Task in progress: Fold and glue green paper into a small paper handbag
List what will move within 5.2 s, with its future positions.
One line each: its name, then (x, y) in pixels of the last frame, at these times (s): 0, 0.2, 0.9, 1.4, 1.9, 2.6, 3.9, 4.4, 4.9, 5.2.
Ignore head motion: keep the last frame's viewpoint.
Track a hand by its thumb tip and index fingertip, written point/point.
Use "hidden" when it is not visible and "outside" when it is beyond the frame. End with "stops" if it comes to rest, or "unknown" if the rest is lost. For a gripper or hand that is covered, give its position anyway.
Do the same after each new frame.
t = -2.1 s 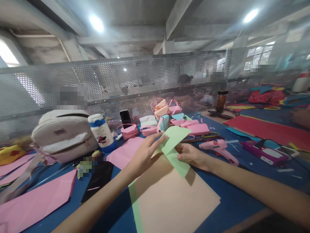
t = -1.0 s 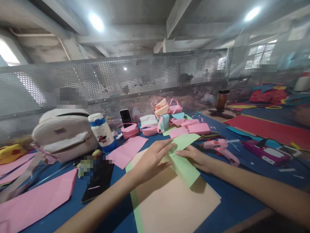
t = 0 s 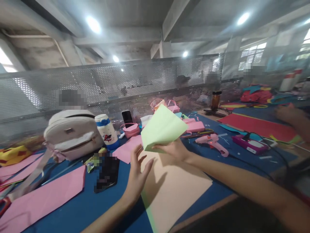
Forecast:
light green creased paper sheet: (163, 128) (162, 137) (162, 136) (165, 143) (163, 144) (157, 156) (154, 165) (158, 143) (156, 150) (158, 155)
left hand: (150, 157)/(143, 145) (156, 153)/(145, 140) (151, 144)/(141, 135) (152, 148)/(142, 140) (150, 149)/(146, 135) (146, 150)/(149, 145) (143, 140)/(146, 137) (161, 159)/(172, 150) (156, 161)/(154, 167) (150, 164)/(158, 162)
right hand: (151, 148)/(153, 143) (151, 141)/(152, 138) (156, 143)/(156, 135) (155, 151)/(157, 144) (159, 138)/(159, 140) (159, 146)/(153, 145) (164, 153)/(160, 149) (164, 155)/(161, 152) (177, 152)/(168, 135) (174, 157)/(170, 160)

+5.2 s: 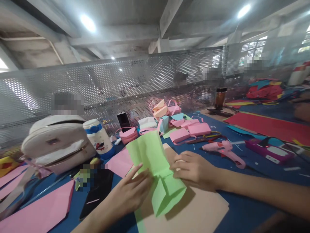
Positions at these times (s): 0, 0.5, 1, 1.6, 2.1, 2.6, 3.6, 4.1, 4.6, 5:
light green creased paper sheet: (158, 172) (157, 168) (154, 159) (154, 163) (152, 159) (155, 165) (151, 147) (154, 157) (152, 155) (153, 155)
left hand: (147, 186)/(158, 182) (157, 184)/(159, 181) (150, 173)/(155, 176) (150, 171)/(155, 174) (152, 173)/(153, 174) (149, 174)/(155, 177) (144, 164)/(142, 150) (152, 169)/(153, 163) (152, 169)/(153, 162) (152, 169)/(152, 168)
right hand: (179, 175)/(174, 178) (171, 175)/(166, 176) (168, 164)/(168, 169) (167, 169)/(168, 172) (170, 163)/(170, 170) (170, 168)/(168, 174) (169, 158)/(169, 158) (165, 164)/(161, 158) (166, 165)/(162, 159) (165, 167)/(165, 163)

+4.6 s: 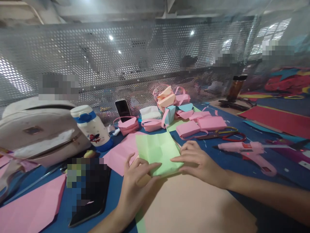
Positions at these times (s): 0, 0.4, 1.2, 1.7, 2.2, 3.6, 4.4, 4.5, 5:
light green creased paper sheet: (159, 154) (160, 154) (163, 155) (163, 153) (163, 148) (162, 153) (165, 154) (165, 154) (164, 156)
left hand: (159, 173)/(161, 164) (159, 173)/(159, 171) (167, 173)/(168, 171) (168, 170)/(172, 166) (179, 165)/(180, 167) (174, 170)/(175, 175) (177, 175)/(180, 171) (173, 175)/(175, 168) (169, 175)/(170, 178)
right hand: (177, 169)/(172, 161) (177, 172)/(175, 166) (178, 172)/(183, 160) (179, 167)/(182, 165) (179, 167)/(182, 166) (179, 168)/(181, 169) (180, 168)/(183, 171) (180, 167)/(183, 170) (178, 172)/(178, 172)

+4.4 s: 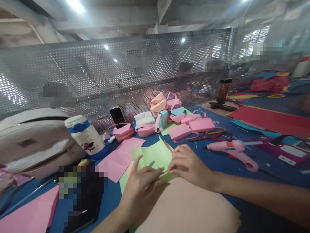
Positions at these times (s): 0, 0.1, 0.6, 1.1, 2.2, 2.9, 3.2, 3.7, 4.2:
light green creased paper sheet: (154, 157) (154, 158) (153, 160) (154, 161) (154, 161) (155, 160) (156, 159) (164, 157) (160, 158)
left hand: (164, 177)/(168, 173) (161, 177)/(163, 170) (157, 177)/(159, 181) (155, 176)/(158, 182) (166, 195)/(168, 191) (168, 195)/(172, 183) (169, 198)/(171, 185) (155, 191)/(162, 184) (155, 195)/(162, 186)
right hand: (167, 170)/(171, 173) (168, 169)/(171, 172) (165, 173)/(166, 174) (166, 171)/(169, 172) (170, 177)/(171, 181) (171, 178)/(176, 181) (170, 193)/(178, 185) (171, 159)/(171, 157) (165, 164)/(168, 161)

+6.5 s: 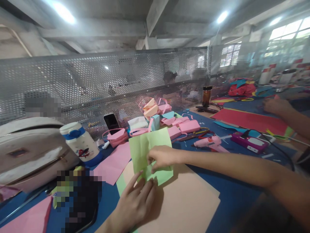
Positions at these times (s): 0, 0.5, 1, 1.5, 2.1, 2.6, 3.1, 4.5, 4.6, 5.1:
light green creased paper sheet: (150, 156) (149, 156) (148, 155) (148, 159) (148, 161) (148, 158) (149, 157) (154, 163) (153, 163) (144, 169)
left hand: (150, 190)/(158, 183) (150, 184)/(156, 182) (151, 177)/(153, 184) (147, 176)/(152, 181) (146, 180)/(152, 179) (155, 177)/(160, 176) (159, 176)/(163, 178) (161, 190)/(162, 191) (160, 188)/(160, 193) (157, 196)/(162, 202)
right hand: (152, 172)/(150, 166) (164, 186)/(166, 178) (166, 169)/(167, 172) (166, 169)/(162, 169) (168, 168)/(162, 167) (167, 171)/(159, 166) (169, 171)/(161, 166) (171, 178)/(170, 179) (170, 176)/(170, 179) (168, 177)/(174, 181)

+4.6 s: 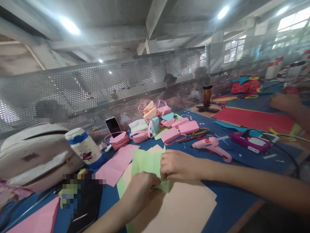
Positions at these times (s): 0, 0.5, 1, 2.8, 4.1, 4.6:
light green creased paper sheet: (149, 166) (140, 172) (141, 170) (137, 169) (141, 178) (144, 180)
left hand: (157, 190)/(156, 195) (153, 198)/(158, 204) (151, 199)/(155, 208) (140, 191)/(142, 197) (139, 199)/(143, 202) (146, 211)/(148, 197)
right hand: (165, 179)/(165, 182) (164, 179)/(169, 183) (159, 183)/(161, 189) (159, 180)/(159, 183) (157, 198)/(158, 189) (152, 207)/(152, 193)

